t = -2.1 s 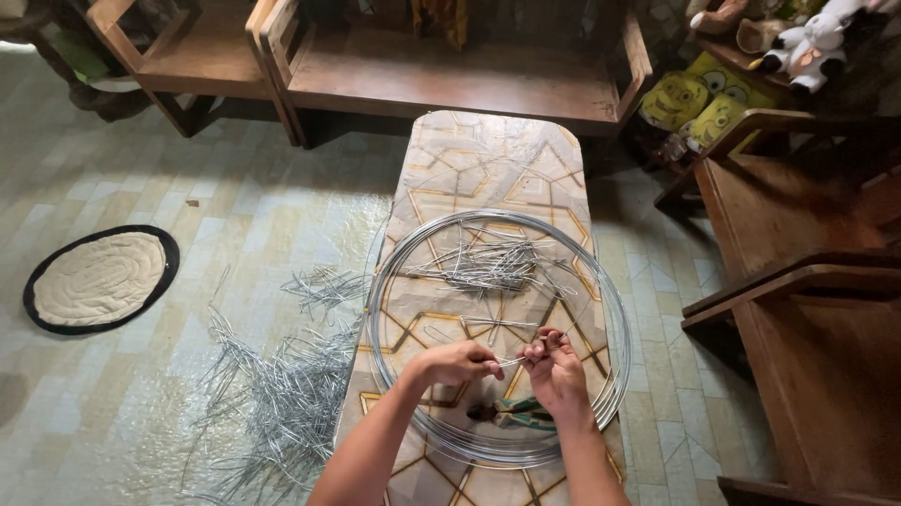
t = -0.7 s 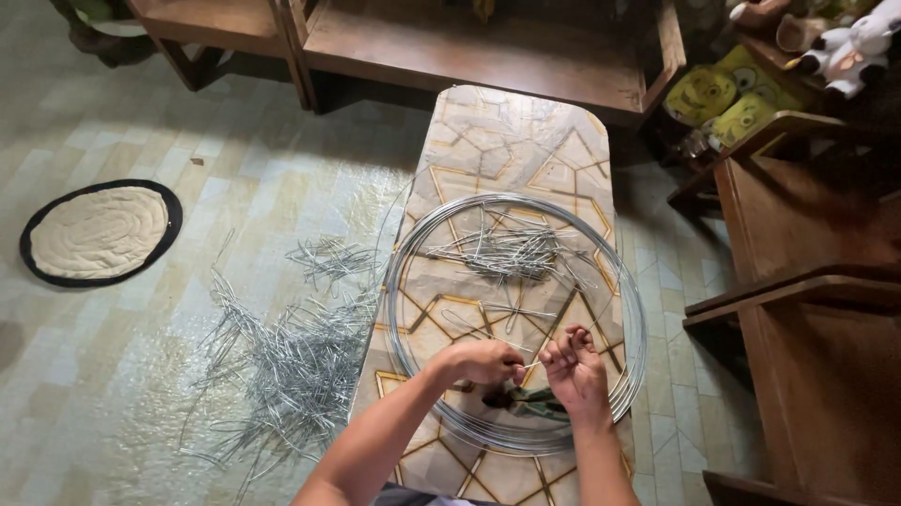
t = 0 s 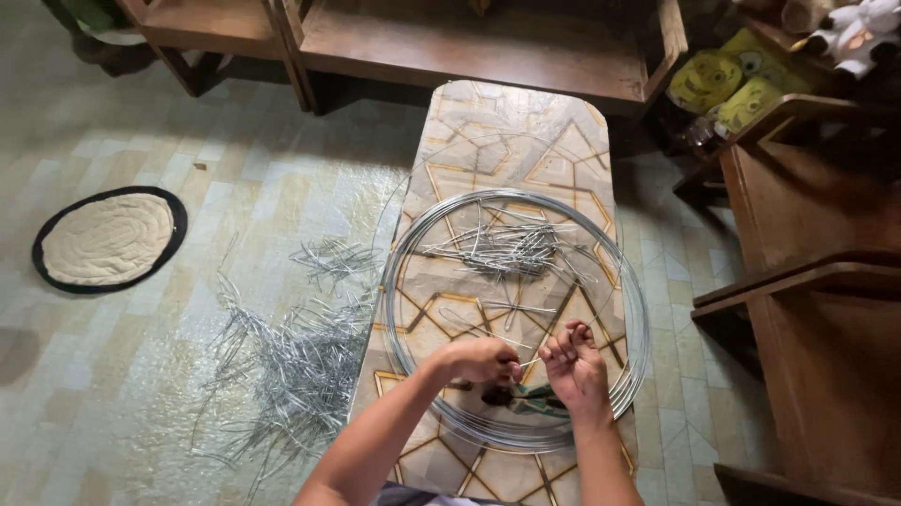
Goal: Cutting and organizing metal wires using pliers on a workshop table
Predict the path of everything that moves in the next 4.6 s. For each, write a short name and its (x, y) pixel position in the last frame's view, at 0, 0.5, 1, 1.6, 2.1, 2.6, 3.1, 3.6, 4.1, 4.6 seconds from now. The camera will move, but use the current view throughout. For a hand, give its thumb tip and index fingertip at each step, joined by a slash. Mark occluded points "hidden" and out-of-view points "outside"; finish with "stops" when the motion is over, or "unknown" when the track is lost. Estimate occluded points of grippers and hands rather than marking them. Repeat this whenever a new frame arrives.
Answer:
left hand: (519, 372)/(515, 384) (517, 371)/(509, 376) (518, 368)/(511, 377) (522, 360)/(525, 363) (520, 365)/(514, 372) (513, 363)/(512, 376) (516, 362)/(512, 375) (516, 364)/(510, 376) (524, 364)/(523, 380) (526, 363)/(522, 380)
right hand: (583, 327)/(572, 324) (585, 326)/(574, 324) (584, 327)/(574, 323) (584, 326)/(575, 323) (581, 326)/(570, 321) (598, 322)/(576, 339) stops

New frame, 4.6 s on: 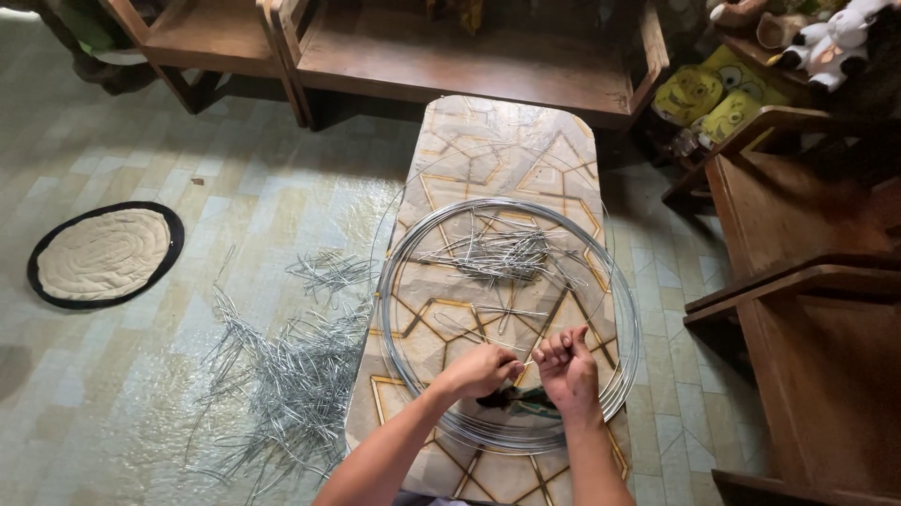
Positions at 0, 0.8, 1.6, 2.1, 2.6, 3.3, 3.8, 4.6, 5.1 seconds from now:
long curved strand of silver wire: (528, 363) (528, 362) (528, 369) (528, 369) (533, 362) (545, 361) (542, 359) (532, 352) (531, 342)
left hand: (520, 365)/(517, 381) (519, 365)/(514, 379) (515, 373)/(502, 386) (519, 376)/(500, 387) (534, 368)/(520, 375) (568, 378)/(532, 371) (544, 365)/(526, 376) (518, 361)/(514, 361) (509, 355)/(502, 360)
right hand: (589, 324)/(569, 344) (588, 325)/(570, 344) (590, 325)/(573, 344) (591, 324)/(573, 343) (592, 325)/(573, 343) (591, 324)/(573, 346) (590, 327)/(570, 348) (572, 328)/(551, 333) (574, 332)/(557, 319)

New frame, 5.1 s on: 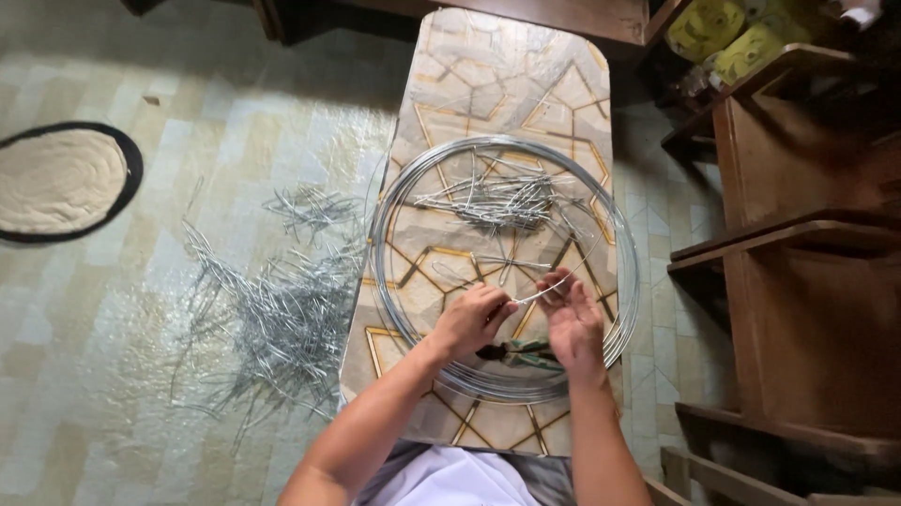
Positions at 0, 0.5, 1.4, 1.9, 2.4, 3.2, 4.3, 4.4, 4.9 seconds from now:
large coil of silver wire: (504, 268) (507, 264) (524, 245) (497, 258) stops
long curved strand of silver wire: (538, 294) (534, 290) (537, 277) (530, 279) (527, 291) (523, 307) (522, 311) (522, 309) (527, 303)
left hand: (515, 307)/(505, 311) (510, 301)/(498, 306) (504, 295)/(490, 301) (489, 294)/(477, 300) (492, 307)/(480, 306) (490, 300)/(481, 302) (492, 311)/(483, 310) (492, 307)/(485, 306) (491, 296)/(483, 269)
right hand: (581, 284)/(563, 269) (631, 271)/(654, 271) (636, 315)/(639, 322) (604, 351)/(619, 367) (544, 299)/(545, 279) (535, 311)/(536, 310) (540, 314)/(538, 314) (541, 312)/(540, 312) (542, 307)/(540, 305)

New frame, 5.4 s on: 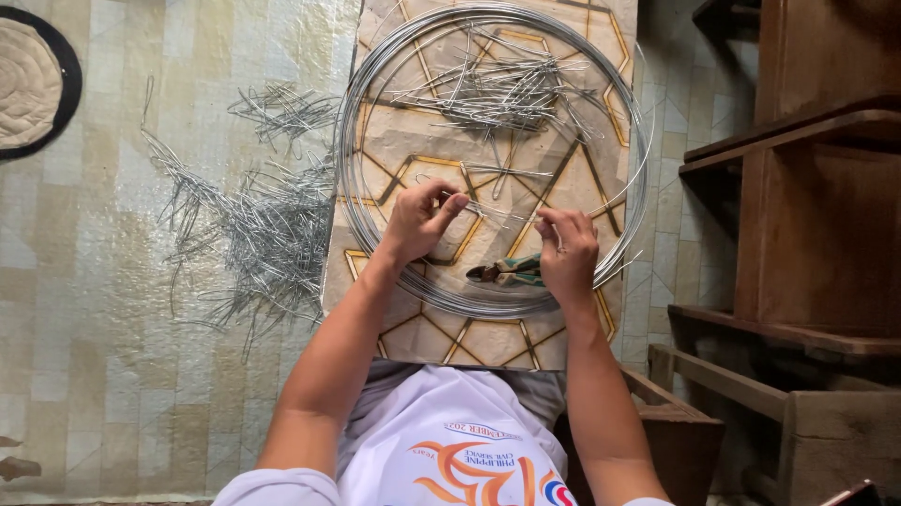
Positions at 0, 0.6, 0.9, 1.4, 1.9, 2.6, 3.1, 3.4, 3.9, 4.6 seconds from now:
long curved strand of silver wire: (521, 218) (520, 216) (523, 216) (520, 217) (517, 217) (510, 217) (479, 210) (477, 210) (483, 210) (492, 212)
right hand: (536, 221)/(537, 212) (534, 220)/(537, 213) (536, 220)/(540, 217) (536, 222)/(535, 222) (531, 223)/(530, 220) (520, 235)/(523, 229) (471, 219)/(477, 221) (469, 217)/(477, 221) (487, 221)/(493, 228) (493, 223)/(499, 226)

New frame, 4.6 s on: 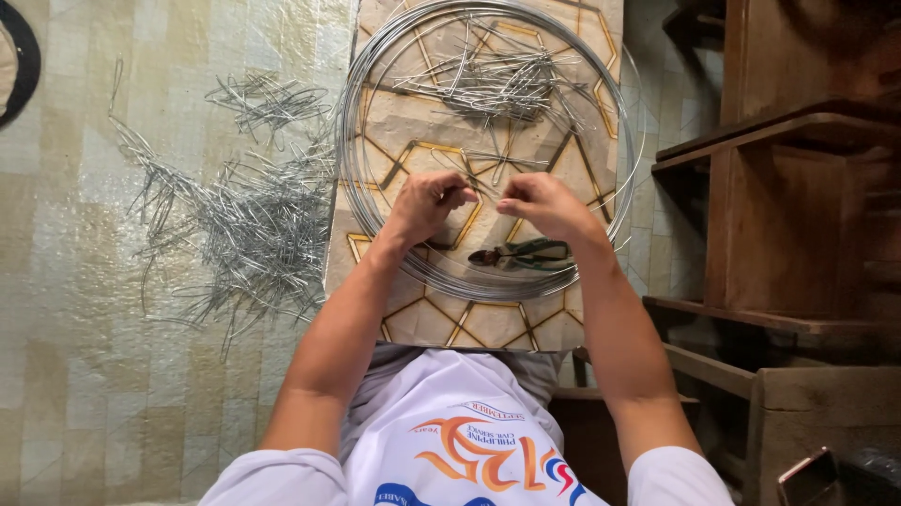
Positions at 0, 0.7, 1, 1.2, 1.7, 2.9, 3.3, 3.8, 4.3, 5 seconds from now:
long curved strand of silver wire: (497, 198) (502, 199) (499, 199) (504, 199) (511, 201) stops
left hand: (474, 194)/(469, 197) (474, 190)/(469, 191) (473, 190)/(469, 192) (468, 181)/(463, 185) (475, 181)/(469, 177) (462, 179)/(471, 185) (462, 170)/(477, 173) (478, 186)/(485, 172) (486, 198)/(489, 173) (484, 198)/(481, 195)
right hand: (498, 208)/(503, 212) (502, 208)/(516, 213) (501, 208)/(513, 212) (506, 210)/(511, 200) (513, 208)/(514, 205) (514, 211)/(512, 214) (518, 204)/(516, 206) (513, 209)/(513, 206) (518, 208)/(512, 205) (520, 210)/(515, 210)

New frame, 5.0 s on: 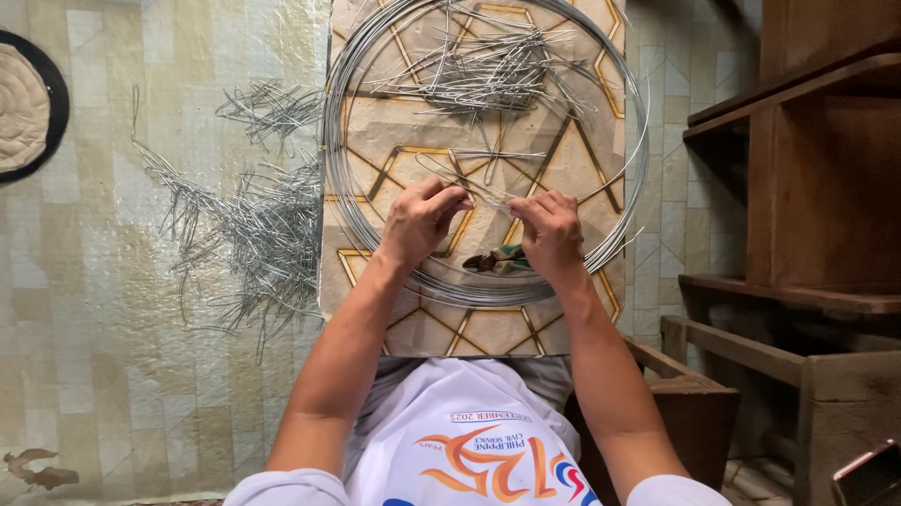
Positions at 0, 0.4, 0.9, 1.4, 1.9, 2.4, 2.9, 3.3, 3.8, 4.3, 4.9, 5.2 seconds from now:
long curved strand of silver wire: (505, 204) (505, 207) (503, 206) (502, 214) (501, 216) (508, 212) (505, 208) (513, 206) (531, 200) stops
green-handled cutting pliers: (503, 260) (503, 260) (503, 260) (503, 260) (503, 260) (503, 260) (503, 260) (503, 260) (513, 259) (563, 262) (539, 261) (535, 258)
left hand: (471, 202)/(467, 199) (470, 200)/(466, 202) (468, 209)/(473, 207) (458, 218)/(468, 223) (462, 218)/(463, 218) (487, 217)/(485, 214) (489, 216)/(486, 216) (488, 212)/(484, 209) stops
right hand: (514, 209)/(508, 210) (511, 209)/(506, 211) (508, 213)/(506, 214) (506, 218)/(504, 219) (506, 219)/(506, 222) (501, 214)/(512, 191) (509, 212)/(507, 207) (506, 209)/(515, 190) (525, 281)/(534, 255) (562, 270)/(559, 282) (548, 263)/(547, 283) (545, 259)/(542, 279)

